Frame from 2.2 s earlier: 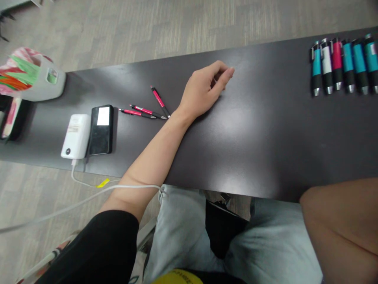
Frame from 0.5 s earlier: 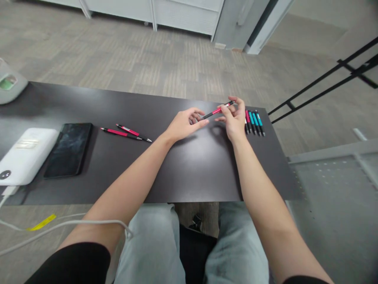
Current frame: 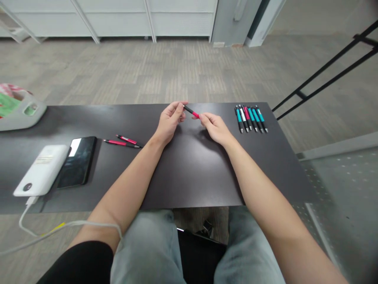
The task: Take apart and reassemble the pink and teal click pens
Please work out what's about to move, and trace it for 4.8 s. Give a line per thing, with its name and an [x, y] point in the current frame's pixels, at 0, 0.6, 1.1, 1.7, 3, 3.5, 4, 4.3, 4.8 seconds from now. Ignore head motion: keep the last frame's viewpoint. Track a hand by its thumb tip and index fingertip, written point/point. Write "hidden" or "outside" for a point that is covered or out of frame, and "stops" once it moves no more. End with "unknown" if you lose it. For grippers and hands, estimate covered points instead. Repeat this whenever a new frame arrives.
left hand: [186, 96]/[185, 103] [185, 97]/[186, 105] [186, 94]/[187, 102] [190, 99]/[186, 106] [192, 105]/[194, 108] [196, 99]/[189, 108] stops
right hand: [190, 115]/[193, 122] [188, 119]/[192, 123] [189, 118]/[191, 118] [189, 115]/[192, 118] [183, 111]/[188, 123] [185, 113]/[187, 120] [184, 116]/[189, 119] stops

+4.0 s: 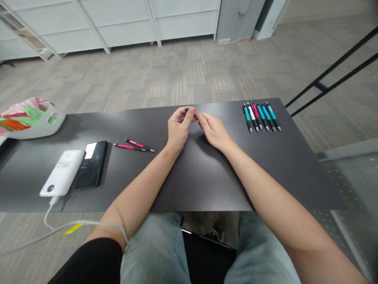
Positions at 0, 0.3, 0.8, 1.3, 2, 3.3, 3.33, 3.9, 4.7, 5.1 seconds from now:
pink click pen (barrel): [197, 118] [196, 116] [201, 119] [201, 119] [205, 120] [214, 116] stops
black pen grip: [189, 111] [189, 111] [189, 112] [190, 112] [187, 111] [185, 119] stops
left hand: [198, 102]/[191, 112] [198, 102]/[192, 113] [198, 103]/[192, 112] [200, 102]/[193, 112] [193, 100]/[189, 108] [187, 124]/[189, 119] [187, 124]/[189, 120] [190, 128]/[191, 122] [197, 125]/[189, 117] [196, 124]/[188, 117]
right hand: [188, 117]/[193, 121] [186, 120]/[193, 121] [187, 120]/[195, 121] [187, 119]/[196, 119] [192, 119]/[193, 119] [199, 109]/[202, 117] stops

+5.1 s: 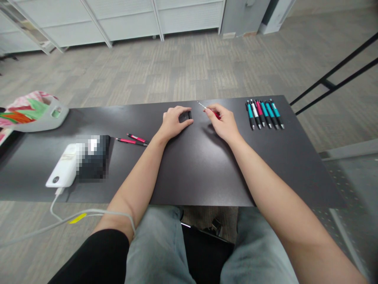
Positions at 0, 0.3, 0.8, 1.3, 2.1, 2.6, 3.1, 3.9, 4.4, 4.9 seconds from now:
pink click pen (barrel): [216, 114] [215, 116] [214, 115] [218, 113] [216, 113] [216, 114] [215, 115] [219, 106] [212, 105] [212, 114]
white ink refill: [203, 106] [201, 107] [200, 108] [205, 104] [202, 104] [202, 105] [200, 108] [202, 119] [203, 117] [195, 117]
left hand: [197, 121]/[190, 113] [200, 116]/[191, 109] [191, 96]/[190, 102] [195, 115]/[198, 110] [197, 118]/[201, 118] [197, 115]/[198, 117] [203, 110]/[198, 108] [201, 125]/[204, 127] [203, 124]/[206, 125] [197, 122]/[199, 122]
right hand: [200, 108]/[204, 114] [199, 109]/[201, 115] [199, 110]/[201, 116] [201, 105]/[204, 113] [198, 105]/[202, 113] [198, 107]/[202, 113] [197, 110]/[201, 116] [206, 98]/[205, 103] [202, 102]/[202, 104] [202, 114]/[210, 108]

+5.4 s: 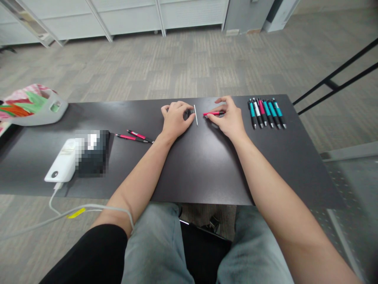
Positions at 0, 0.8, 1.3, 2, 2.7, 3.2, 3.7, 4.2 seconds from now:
pink click pen (barrel): [214, 114] [212, 111] [215, 108] [206, 112] [206, 113] stops
left hand: [193, 115]/[195, 113] [198, 116]/[199, 116] [203, 122]/[205, 122] [203, 123]/[205, 120] [187, 106]/[189, 104] [172, 146]/[178, 142] [171, 165]/[176, 150] [172, 163]/[175, 149]
right hand: [206, 116]/[211, 103] [199, 113]/[205, 100] [207, 110]/[211, 109] [199, 120]/[201, 118] [199, 117]/[203, 116] [219, 120]/[213, 120] [214, 161]/[209, 149] [211, 157]/[217, 138]

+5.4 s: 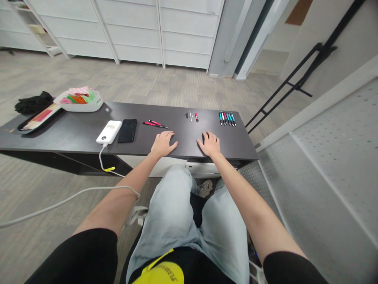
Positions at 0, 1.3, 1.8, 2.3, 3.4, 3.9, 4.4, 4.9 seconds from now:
pink click pen (barrel): [197, 117] [203, 125] [203, 126] [203, 126] [204, 124] [197, 109] [194, 113] [194, 114]
left hand: [176, 142]/[177, 135] [188, 117]/[189, 117] [193, 116]/[191, 117] [191, 114]/[190, 115] [192, 115]/[191, 116] [192, 111]/[190, 112] [192, 108]/[189, 111] [193, 111]/[190, 113]
right hand: [199, 139]/[200, 134] [205, 128]/[202, 126] [203, 129]/[203, 128] [203, 129]/[205, 128] [204, 127]/[205, 128] [196, 109]/[198, 111] [190, 117]/[194, 117] [190, 117]/[194, 117]

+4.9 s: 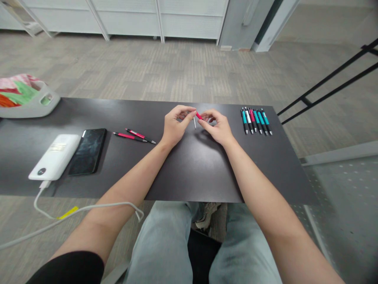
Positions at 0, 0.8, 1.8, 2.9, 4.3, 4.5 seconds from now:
pink click pen (barrel): [200, 117] [180, 101] [182, 105] [191, 118] [185, 104] [184, 105]
white ink refill: [195, 122] [194, 117] [204, 113] [206, 113] [187, 93] [186, 94]
left hand: [198, 110]/[194, 112] [185, 100]/[183, 97] [190, 101]/[186, 103] [199, 120]/[197, 118] [190, 100]/[186, 103] [190, 99]/[187, 104]
right hand: [192, 121]/[199, 119] [193, 125]/[194, 127] [210, 117]/[210, 121] [200, 108]/[207, 112] [191, 125]/[190, 116] [194, 125]/[191, 120]

